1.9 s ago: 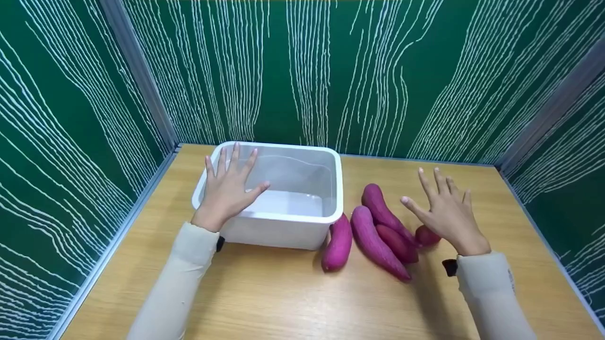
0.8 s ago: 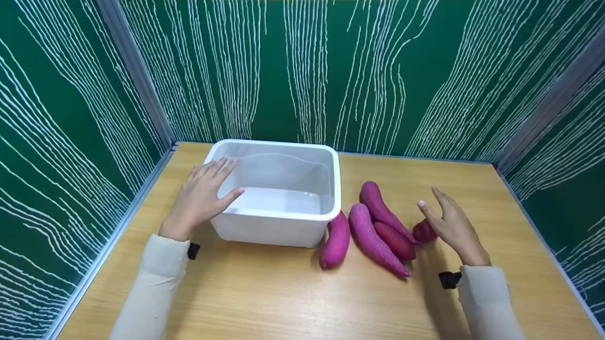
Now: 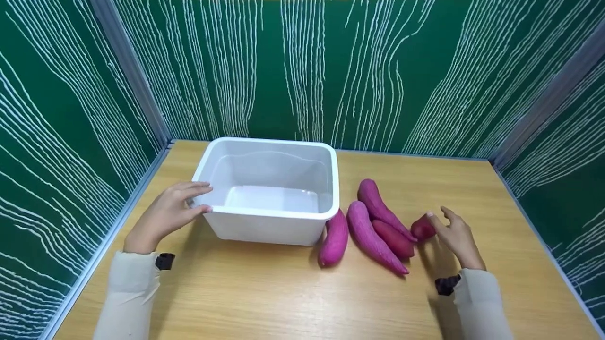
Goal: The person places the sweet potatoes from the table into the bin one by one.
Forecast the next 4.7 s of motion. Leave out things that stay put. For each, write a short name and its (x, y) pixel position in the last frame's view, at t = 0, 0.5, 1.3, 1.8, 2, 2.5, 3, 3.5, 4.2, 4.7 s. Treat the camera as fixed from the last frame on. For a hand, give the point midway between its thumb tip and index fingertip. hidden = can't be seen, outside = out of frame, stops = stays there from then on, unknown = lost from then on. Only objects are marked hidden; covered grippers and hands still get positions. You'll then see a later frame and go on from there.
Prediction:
small red sweet potato: (423, 227) (423, 227) (423, 227) (422, 226) (422, 227) (422, 227) (420, 227) (420, 226) (419, 217) (411, 204)
right hand: (448, 207) (447, 213) (442, 217) (438, 216) (438, 216) (436, 216) (434, 216) (434, 216) (433, 206) (424, 194)

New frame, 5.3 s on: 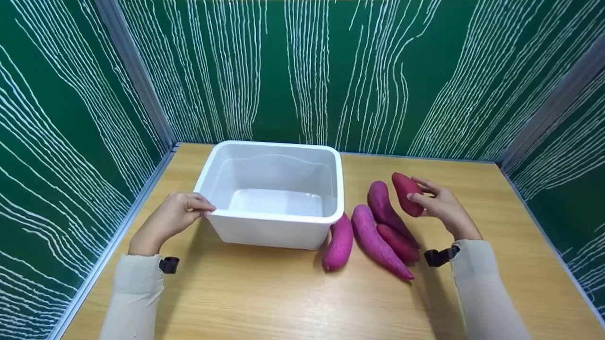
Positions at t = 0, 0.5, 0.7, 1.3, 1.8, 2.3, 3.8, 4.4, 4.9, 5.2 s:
small red sweet potato: (408, 195) (399, 185) (395, 181) (380, 171) (368, 166) (356, 161) (317, 158) (311, 160) (308, 162) (306, 164)
right hand: (422, 184) (412, 176) (408, 170) (392, 161) (379, 156) (368, 151) (328, 148) (321, 151) (317, 153) (317, 154)

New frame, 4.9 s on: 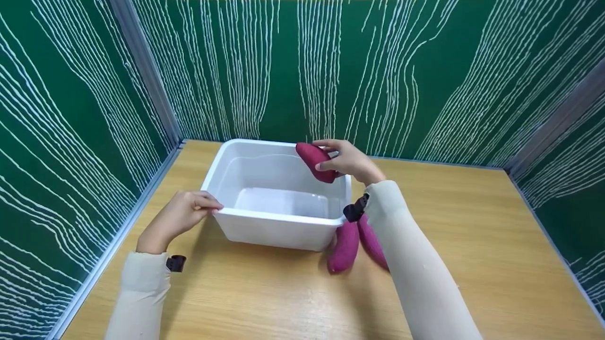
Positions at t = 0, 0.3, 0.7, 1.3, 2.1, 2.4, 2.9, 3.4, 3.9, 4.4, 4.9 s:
small red sweet potato: (317, 162) (315, 165) (246, 196) stops
right hand: (326, 154) (326, 155) (328, 158) (328, 159) (347, 160) (353, 162) (363, 168) (374, 178) (383, 186) (391, 198) (402, 206)

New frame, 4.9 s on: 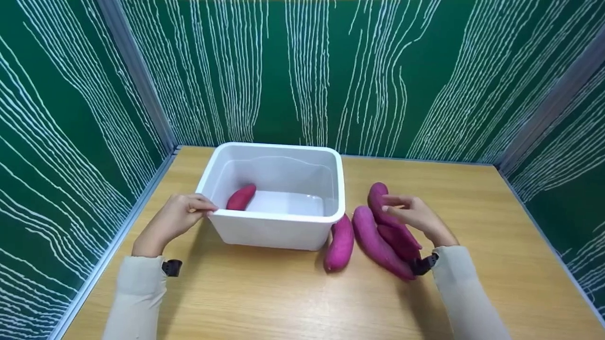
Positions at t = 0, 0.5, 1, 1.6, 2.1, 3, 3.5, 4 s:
right hand: (394, 202) (407, 212) (413, 218) (415, 224) (412, 232) (411, 241) stops

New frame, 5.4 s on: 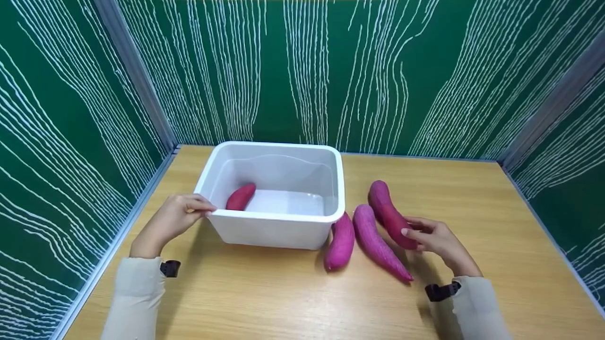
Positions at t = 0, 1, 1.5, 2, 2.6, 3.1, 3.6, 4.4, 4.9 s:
red sweet potato: (399, 228) (390, 215) (387, 204) (381, 193) (374, 185) (365, 178) (353, 171) (335, 164) (324, 162)
right hand: (415, 223) (410, 212) (406, 201) (399, 191) (393, 181) (383, 174) (371, 168) (353, 160) (341, 159)

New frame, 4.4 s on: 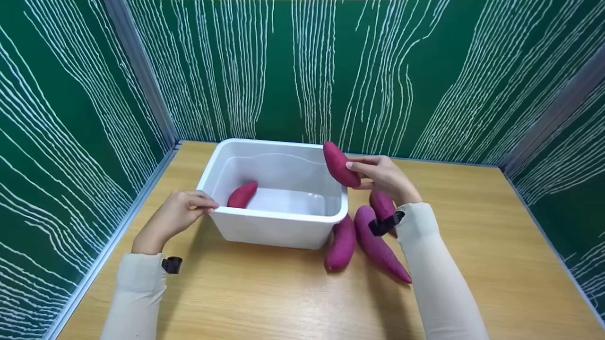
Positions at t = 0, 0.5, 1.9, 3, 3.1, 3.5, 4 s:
red sweet potato: (340, 165) (329, 163) (315, 165) (314, 204) stops
right hand: (357, 162) (345, 160) (330, 161) (337, 161) (339, 161) (348, 163) (364, 168)

